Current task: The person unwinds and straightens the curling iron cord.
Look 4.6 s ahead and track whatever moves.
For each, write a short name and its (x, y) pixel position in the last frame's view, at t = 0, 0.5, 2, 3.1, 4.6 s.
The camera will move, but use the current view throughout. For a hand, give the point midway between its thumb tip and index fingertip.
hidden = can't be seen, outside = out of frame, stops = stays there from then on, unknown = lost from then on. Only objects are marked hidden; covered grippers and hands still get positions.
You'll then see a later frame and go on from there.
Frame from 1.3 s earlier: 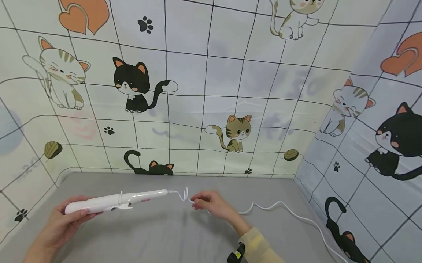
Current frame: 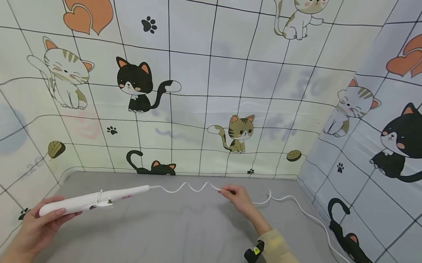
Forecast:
white power cord: (220, 190) (213, 193) (206, 201) (212, 204) (214, 206)
left hand: (65, 203) (70, 197) (78, 192) (87, 191) (150, 197)
right hand: (223, 192) (215, 194) (207, 202) (227, 200) (268, 205)

